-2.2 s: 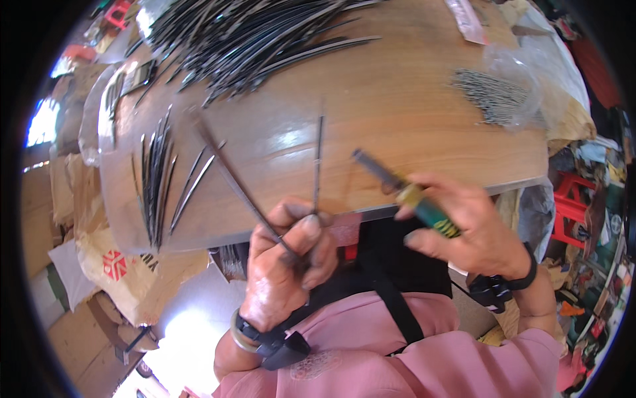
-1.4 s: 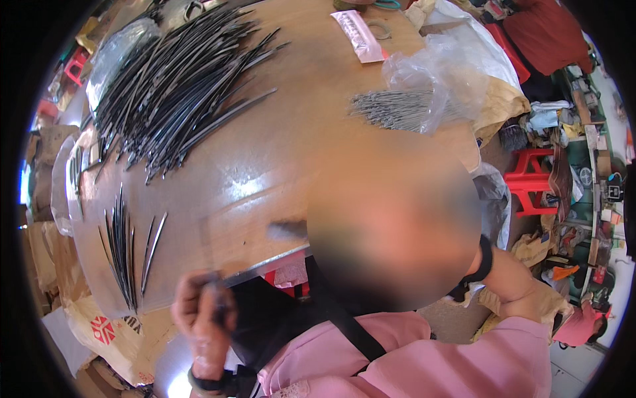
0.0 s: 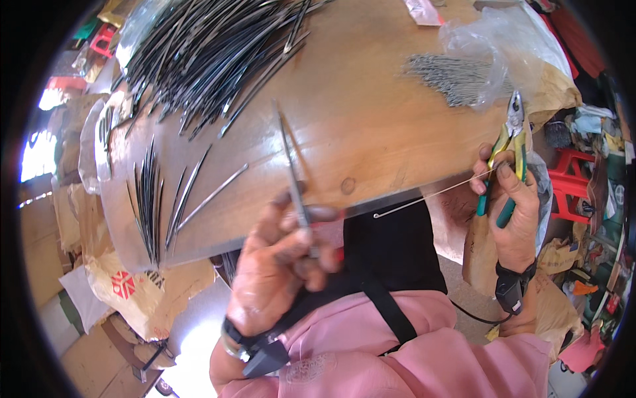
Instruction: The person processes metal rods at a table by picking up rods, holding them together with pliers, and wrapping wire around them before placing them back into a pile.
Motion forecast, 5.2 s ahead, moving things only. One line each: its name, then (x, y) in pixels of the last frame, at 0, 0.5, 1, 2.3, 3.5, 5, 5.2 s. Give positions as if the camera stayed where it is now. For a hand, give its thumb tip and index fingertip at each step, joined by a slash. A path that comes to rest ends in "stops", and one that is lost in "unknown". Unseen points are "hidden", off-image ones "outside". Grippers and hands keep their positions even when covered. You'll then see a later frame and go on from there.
yellow and green pliers: (509, 149) (515, 147) (432, 167) (375, 209) (373, 253) (436, 73) (462, 61)
hinged dark metal rod: (296, 189) (275, 193) (331, 181) (353, 213) (364, 245) hidden hidden
hinged dark metal rod: hidden hidden hidden hidden hidden (282, 41) (280, 59)
thin silver wire: (435, 193) (406, 218) (376, 233) (365, 255) hidden hidden hidden
left hand: (307, 231)/(303, 188) (333, 257)/(334, 241) (345, 259)/(350, 249) (348, 275)/(356, 262) (321, 246)/(325, 246) (271, 51)/(262, 50) (249, 99)/(251, 98)
right hand: (506, 169)/(497, 158) (486, 194)/(483, 178) (405, 215)/(407, 207) (409, 232)/(405, 216) (393, 273)/(388, 252) (479, 100)/(476, 90) (491, 89)/(495, 77)

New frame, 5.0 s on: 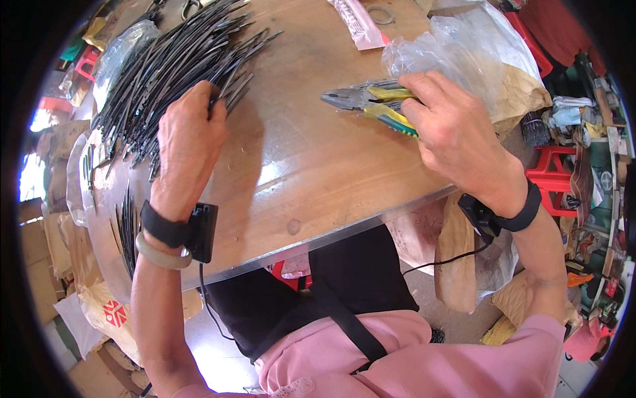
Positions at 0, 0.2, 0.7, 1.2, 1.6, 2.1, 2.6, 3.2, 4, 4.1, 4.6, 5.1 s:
yellow and green pliers: (376, 102) (396, 88) (390, 63) (427, 71) (602, 147) (410, 188) (328, 217) (301, 261) (334, 266) (331, 273) (268, 277) (378, 125)
hinged dark metal rod: (229, 88) (226, 108) (259, 186) (255, 188) (242, 183) (211, 243) (258, 239) (255, 245) (300, 259) (304, 268) (214, 242) (184, 248)
thin silver wire: hidden hidden hidden hidden (477, 121) (327, 261) (308, 273) (286, 316) hidden hidden hidden hidden
left hand: (219, 100)/(212, 98) (200, 151)/(204, 148) (236, 238)/(242, 234) (233, 238)/(238, 234) (221, 242)/(227, 235) (237, 301)/(253, 264) (292, 303)/(288, 310) (285, 306)/(296, 281) (263, 282)/(271, 277) (262, 282)/(269, 275) (222, 274)/(225, 278) (162, 257)/(157, 252)
right hand: (424, 123)/(419, 114) (431, 112)/(433, 98) (426, 99)/(419, 78) (484, 103)/(482, 88) (551, 156)/(553, 137) (424, 224)/(412, 209) (341, 255)/(336, 240) (349, 274)/(332, 260) (341, 305)/(335, 275) (341, 311)/(334, 280) (305, 300)/(300, 277) (412, 137)/(404, 124)

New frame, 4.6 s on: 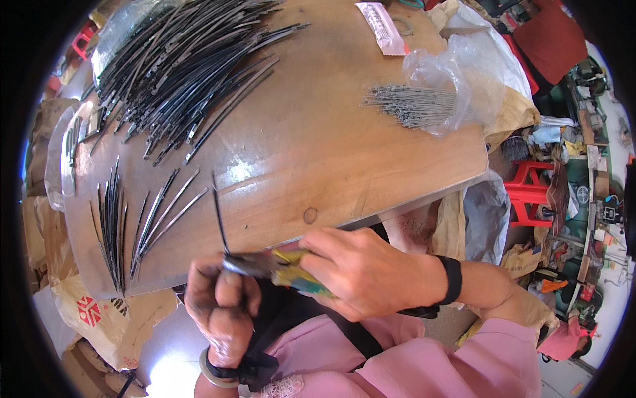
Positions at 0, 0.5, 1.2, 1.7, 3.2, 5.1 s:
yellow and green pliers: (278, 269) (392, 125) (457, 126) (422, 174) (318, 235) (334, 178)
hinged dark metal rod: (222, 229) (177, 237) (164, 233) (164, 233) (164, 233) hidden
hinged dark metal rod: hidden hidden hidden (183, 192) (282, 218) (134, 204)
left hand: (229, 265)/(230, 270) (150, 247)/(144, 240) (156, 160)/(154, 155) (207, 267)/(221, 246) (294, 260)/(304, 260) (126, 219)/(111, 203)
right hand: (318, 293)/(315, 268) (423, 139)/(419, 126) (419, 158)/(419, 151) (441, 199)/(429, 186) (349, 238)/(338, 225) (326, 223)/(333, 219)

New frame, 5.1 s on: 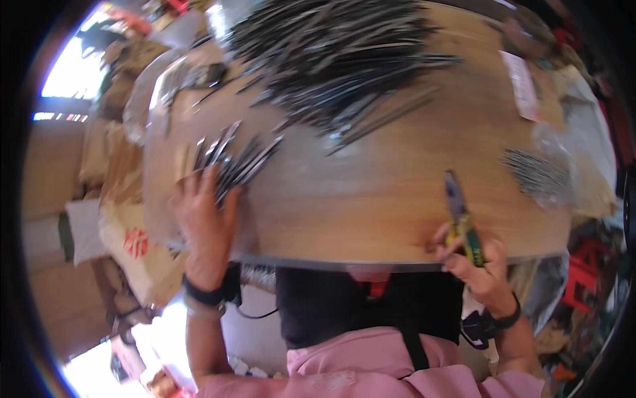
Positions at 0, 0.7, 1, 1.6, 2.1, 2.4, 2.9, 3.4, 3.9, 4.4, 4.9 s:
yellow and green pliers: (461, 221) (497, 162) (497, 160) (515, 133) (579, 220) (545, 256) (540, 245) (462, 253) (427, 263) (455, 275) (420, 281)
hinged dark metal rod: hidden (350, 163) (360, 188) (351, 178) (339, 192) (294, 227) (347, 224) (379, 234) (378, 257) (384, 247) (425, 282)
thin silver wire: hidden hidden hidden hidden (506, 221) (486, 247) (447, 290) (421, 286) (387, 313) hidden hidden
left hand: (229, 186)/(217, 167) (307, 200)/(310, 193) (322, 226)/(326, 213) (324, 224)/(322, 220) (322, 250)/(322, 242) (325, 304)/(340, 256) (386, 293)/(390, 285) (387, 309)/(387, 308) (379, 306)/(396, 287) (393, 287)/(398, 292) (381, 275)/(388, 273)
right hand: (445, 259)/(447, 255) (521, 181)/(521, 172) (523, 182)/(523, 172) (534, 164)/(539, 151) (553, 229)/(555, 217) (549, 265)/(546, 249) (516, 274)/(515, 256) (458, 279)/(465, 261) (452, 288)/(454, 273) (451, 287)/(459, 277) (427, 315)/(435, 294)

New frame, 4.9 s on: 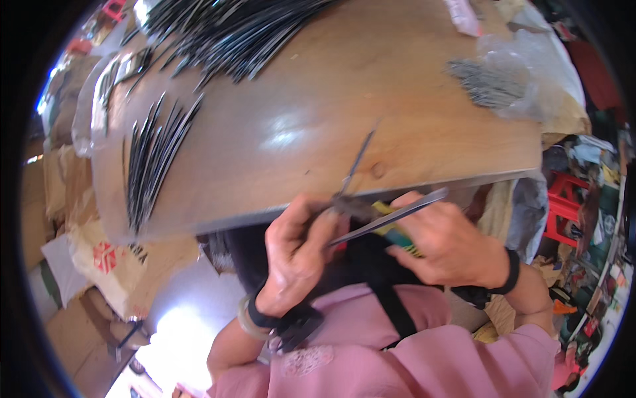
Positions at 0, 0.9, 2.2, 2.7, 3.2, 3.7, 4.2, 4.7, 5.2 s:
yellow and green pliers: (380, 219) (377, 76) (505, 142) (501, 157) (449, 168) (449, 174) (430, 218) (394, 208) (378, 224)
hinged dark metal rod: (386, 219) (238, 153) (216, 165) stops
hinged dark metal rod: hidden hidden (282, 171) (289, 166) (343, 163) (348, 175) (359, 188) (372, 193) (354, 204)
thin silver wire: hidden hidden (419, 201) (425, 202) (393, 218) (393, 233) (391, 249) (377, 251) hidden
left hand: (329, 215)/(337, 212) (244, 121)/(241, 102) (339, 253)/(342, 224) (344, 239)/(346, 229) (353, 252)/(358, 245) (354, 263)/(359, 257) (358, 273)/(363, 265) (349, 273)/(363, 256) (359, 238)/(366, 239)
right hand: (397, 258)/(400, 230) (438, 109)/(447, 92) (497, 173)/(491, 147) (478, 191)/(475, 170) (428, 208)/(420, 194) (415, 230)/(418, 212) (421, 243)/(430, 228) (428, 231)/(427, 213) (412, 232)/(416, 219)

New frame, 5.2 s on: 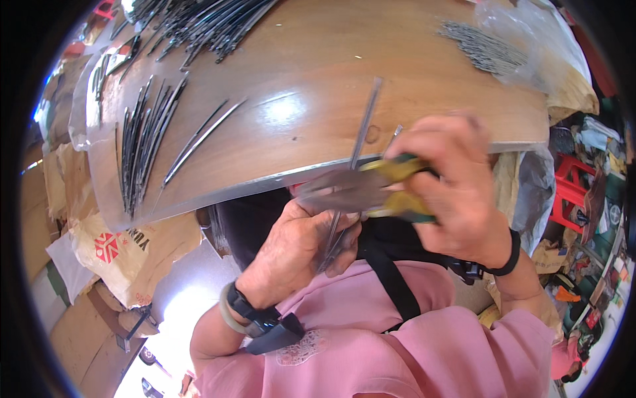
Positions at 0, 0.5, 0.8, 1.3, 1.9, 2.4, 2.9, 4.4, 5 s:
yellow and green pliers: (373, 191) (388, 206) (347, 215) (441, 22) (431, 27) (575, 64) (519, 132) (356, 193) (386, 202)
hinged dark metal rod: (351, 174) (409, 201) (322, 229) (209, 149) (216, 139) stops
hinged dark metal rod: hidden hidden hidden hidden (259, 15) (281, 40) (225, 158) (333, 155) (393, 208)
left hand: (352, 206)/(361, 209) (326, 199)/(326, 193) (292, 206)/(291, 203) (166, 174)/(162, 167) (233, 53)/(228, 47) (232, 95)/(230, 95) (259, 229)/(281, 194) (353, 208)/(361, 218) (332, 198)/(341, 196)
right hand: (411, 200)/(416, 185) (398, 251)/(397, 211) (379, 248)/(378, 213) (464, 56)/(461, 40) (486, 64)/(478, 42) (542, 60)/(541, 50) (539, 158)/(527, 138) (407, 198)/(407, 180) (403, 240)/(403, 209)

